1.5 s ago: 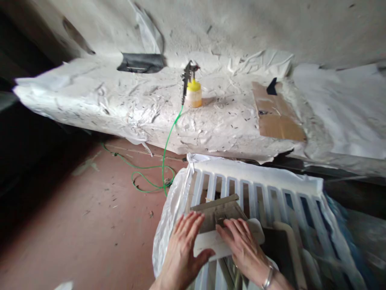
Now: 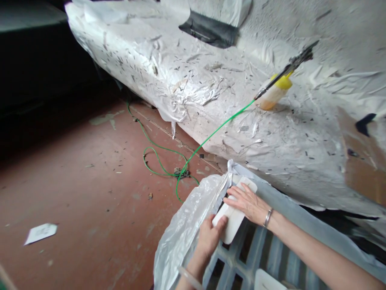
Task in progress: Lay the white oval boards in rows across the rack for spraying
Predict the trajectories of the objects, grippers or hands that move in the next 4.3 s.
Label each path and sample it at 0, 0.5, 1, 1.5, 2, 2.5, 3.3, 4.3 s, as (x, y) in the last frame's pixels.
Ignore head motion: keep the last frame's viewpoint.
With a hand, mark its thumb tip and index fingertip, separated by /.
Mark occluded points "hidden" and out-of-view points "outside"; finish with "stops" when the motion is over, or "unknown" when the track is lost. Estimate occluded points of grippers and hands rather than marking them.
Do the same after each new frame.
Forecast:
white oval board with olive fabric: (235, 209) (232, 216) (229, 219) (227, 213) (224, 210) (223, 206) (224, 210) (224, 210)
left hand: (226, 218)/(223, 221) (234, 264)/(224, 238) (232, 278)/(225, 250) (222, 242)/(219, 220) (221, 235)/(219, 217) (219, 232)/(227, 217) (226, 236)/(234, 223) (225, 232)/(235, 223)
right hand: (244, 207)/(225, 202) (235, 208)/(223, 207) (227, 213)/(219, 212) (230, 215)/(217, 207) (232, 216)/(235, 205) (231, 222)/(234, 209) outside outside

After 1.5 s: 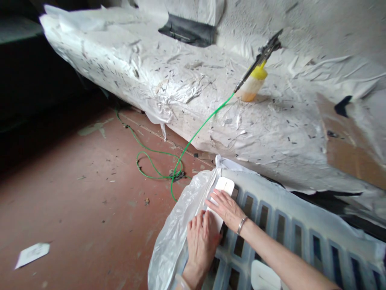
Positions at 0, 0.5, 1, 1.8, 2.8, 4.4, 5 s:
white oval board with olive fabric: (218, 206) (216, 204) (214, 200) (215, 204) stops
white oval board with olive fabric: hidden hidden outside outside outside (309, 271) (261, 242)
left hand: (214, 236)/(210, 214) (213, 229)/(210, 211) (210, 227)/(217, 210) (218, 230)/(225, 215) (217, 226)/(226, 215) (214, 225)/(224, 213) (217, 222)/(224, 212)
right hand: (220, 208)/(208, 201) (222, 208)/(226, 198) (222, 215)/(224, 202) outside outside (308, 258)/(297, 249) (263, 233)/(260, 235)

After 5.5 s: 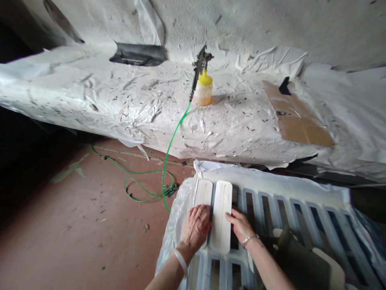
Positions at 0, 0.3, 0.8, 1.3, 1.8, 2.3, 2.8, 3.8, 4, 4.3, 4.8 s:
white oval board with olive fabric: (329, 267) (329, 267) (329, 267) outside outside outside (287, 225) (258, 235) (256, 233) (242, 216) (237, 222)
left hand: (208, 222)/(212, 211) (211, 219)/(216, 208) (210, 219)/(216, 209) (214, 228)/(221, 210) (215, 229)/(220, 211) (214, 235)/(217, 210) (217, 236)/(221, 210) (230, 223)/(234, 211) (232, 223)/(237, 210) (228, 220)/(236, 209) (231, 223)/(236, 210)
right hand: (224, 214)/(223, 211) (222, 213)/(222, 213) (221, 216)/(230, 220) (299, 266)/(278, 241) outside/(308, 289) outside (293, 221)/(286, 229) (266, 226)/(267, 236) (262, 224)/(261, 232) (246, 213)/(245, 219) (241, 215)/(239, 221)

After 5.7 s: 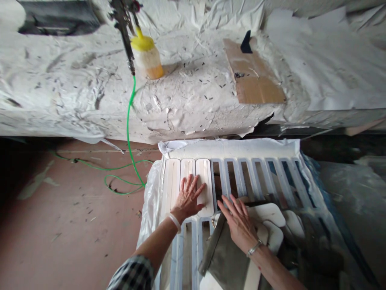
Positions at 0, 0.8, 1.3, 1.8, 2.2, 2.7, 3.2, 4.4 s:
white oval board with olive fabric: (254, 262) (252, 273) (265, 218) (253, 195) (248, 186) (234, 194) (225, 187) (222, 186)
left hand: (202, 205)/(205, 184) (207, 214)/(212, 200) (228, 212)/(227, 199) (251, 234)/(245, 229) (247, 254)/(239, 240) (221, 210)/(218, 203) (214, 192)/(217, 179) (215, 194)/(220, 186)
right hand: (231, 220)/(219, 207) (250, 270)/(239, 265) (299, 229)/(289, 223) unknown

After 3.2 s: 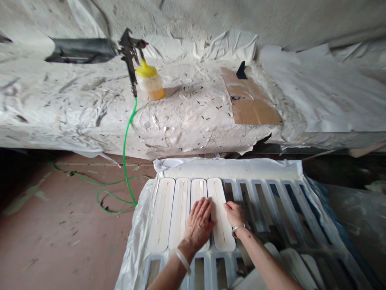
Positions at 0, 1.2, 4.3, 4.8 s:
white oval board with olive fabric: hidden outside (246, 212) (241, 212)
left hand: (209, 220)/(212, 204) (210, 222)/(216, 213) unknown
right hand: (225, 204)/(225, 211) (261, 287)/(250, 273) (256, 216)/(264, 223) unknown

